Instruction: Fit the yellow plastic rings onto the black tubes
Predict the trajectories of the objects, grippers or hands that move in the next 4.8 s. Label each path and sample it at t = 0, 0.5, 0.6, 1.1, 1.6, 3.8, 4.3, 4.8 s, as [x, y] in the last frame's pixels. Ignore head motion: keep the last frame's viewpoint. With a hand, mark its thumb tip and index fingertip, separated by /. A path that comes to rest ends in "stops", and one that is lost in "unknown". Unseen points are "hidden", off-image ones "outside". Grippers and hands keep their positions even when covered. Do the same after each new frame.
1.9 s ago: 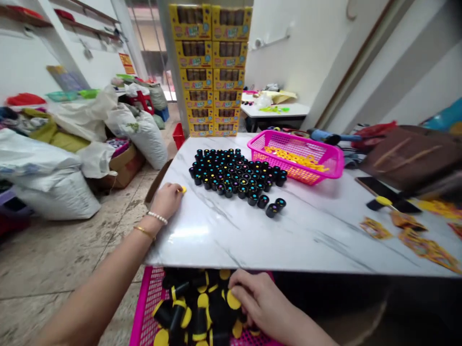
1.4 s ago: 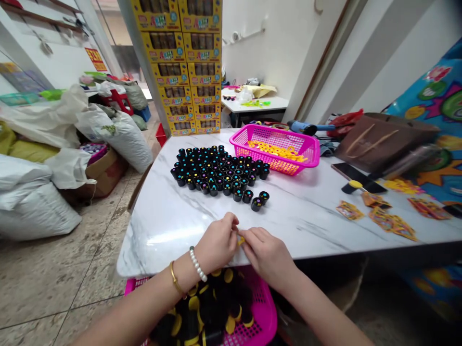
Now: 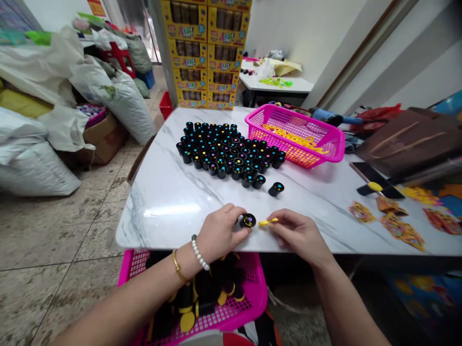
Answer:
yellow plastic ring: [264, 223] [255, 213] [255, 214] [246, 220] [251, 222] hidden hidden hidden
black tube: [276, 189] [276, 189] [276, 189] [276, 189] [276, 189] [276, 189] [276, 189] [266, 195]
left hand: [246, 228]/[246, 218] [247, 228]/[246, 219] [248, 228]/[248, 219] [249, 228]/[248, 220] [251, 214]/[251, 222] unknown
right hand: [268, 223]/[267, 221] [257, 218]/[256, 211] [263, 215]/[261, 211] [250, 210]/[248, 211] [252, 210]/[247, 212] [446, 231]/[438, 231] [303, 198]/[303, 186] [263, 201]/[269, 177]

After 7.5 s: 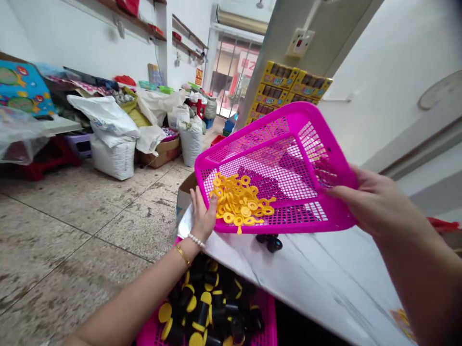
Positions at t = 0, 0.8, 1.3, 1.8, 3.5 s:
pink plastic basket: [274, 175] [248, 206] [230, 228] [310, 206] [371, 229]
pile of yellow plastic rings: [240, 201] [230, 211] [221, 221] [225, 217] [220, 216]
left hand: [214, 196]/[198, 186] [218, 180]/[217, 172] unknown

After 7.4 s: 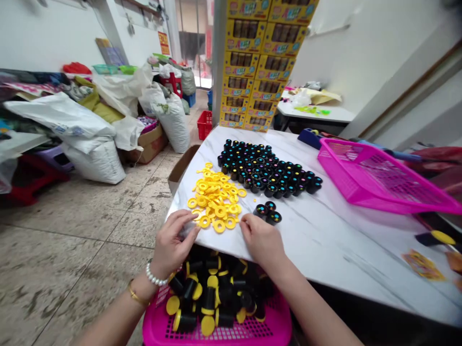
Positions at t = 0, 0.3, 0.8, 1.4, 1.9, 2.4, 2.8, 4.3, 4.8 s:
small yellow plastic scraps: hidden [271, 244] [269, 252] [266, 262] [264, 272] [265, 276] [263, 276] hidden hidden
left hand: [196, 227]/[198, 216] [198, 221]/[201, 214] [256, 199]/[253, 203] [272, 261]/[262, 262] [244, 200]/[239, 198] [240, 186]/[236, 190] [238, 187]/[235, 188] unknown
right hand: [244, 223]/[242, 224] [271, 238]/[270, 239] [288, 238]/[286, 242] [267, 241]/[254, 253] [260, 249]/[252, 265] [258, 253]/[251, 268] [255, 253]/[248, 267] unknown

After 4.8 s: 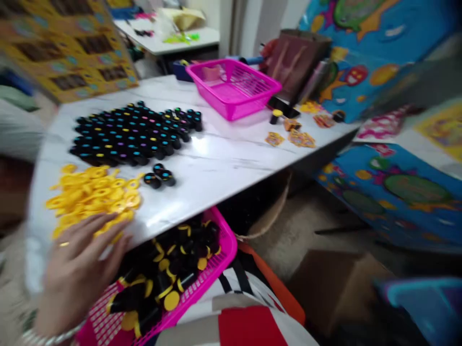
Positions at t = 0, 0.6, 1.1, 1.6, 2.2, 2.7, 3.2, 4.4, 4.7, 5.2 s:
black tube: [167, 179] [167, 179] [167, 179] [167, 179] [163, 208] [165, 209] [158, 210] [157, 210] [159, 211] [168, 210]
yellow plastic ring: hidden [146, 222] [147, 228] [191, 179] [168, 191] [160, 205] [159, 204] [159, 205] [162, 204] [167, 202]
left hand: [127, 238]/[128, 222] [127, 229]/[131, 220] [130, 245]/[138, 233] [160, 213]/[159, 202] [165, 214]/[158, 202] [165, 215]/[161, 202] [146, 206]/[153, 217] [159, 208]/[161, 204] [164, 212]/[161, 208] [169, 212]/[158, 208]

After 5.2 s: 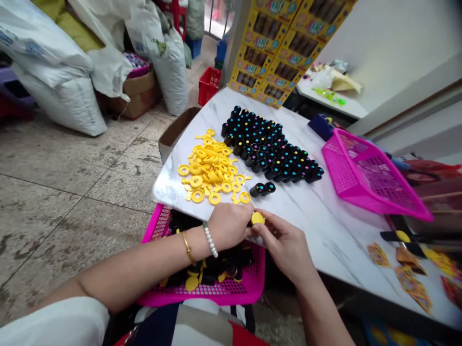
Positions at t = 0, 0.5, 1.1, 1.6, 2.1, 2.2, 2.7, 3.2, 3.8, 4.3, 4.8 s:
black tube: [252, 223] [256, 241] [269, 234] [230, 262] hidden hidden hidden hidden hidden hidden hidden
yellow plastic ring: [258, 218] [259, 230] [276, 227] [230, 253] hidden hidden hidden hidden hidden hidden hidden
yellow plastic ring: hidden hidden hidden [234, 213] [261, 216] [260, 213] [246, 237] [256, 227] [256, 225] [256, 227] [258, 222]
black tube: [257, 189] [257, 189] [257, 189] [257, 189] [257, 189] [257, 189] [256, 188] [246, 225] [247, 226] [247, 226] [252, 228]
left hand: [259, 230]/[248, 215] [270, 255]/[248, 250] [231, 233]/[229, 213] [231, 220]/[234, 212] [267, 219]/[265, 218] [267, 213]/[266, 214] [257, 193]/[256, 186] [250, 232]/[255, 222] [249, 232]/[250, 226] [251, 233]/[249, 224] [261, 222]/[256, 227]
right hand: [257, 224]/[254, 212] [257, 258]/[265, 213] [268, 242]/[277, 226] [237, 273]/[241, 244] [274, 232]/[269, 226] [278, 224]/[275, 218] [252, 246]/[248, 239] [264, 224]/[257, 221] [261, 220]/[261, 223] stops

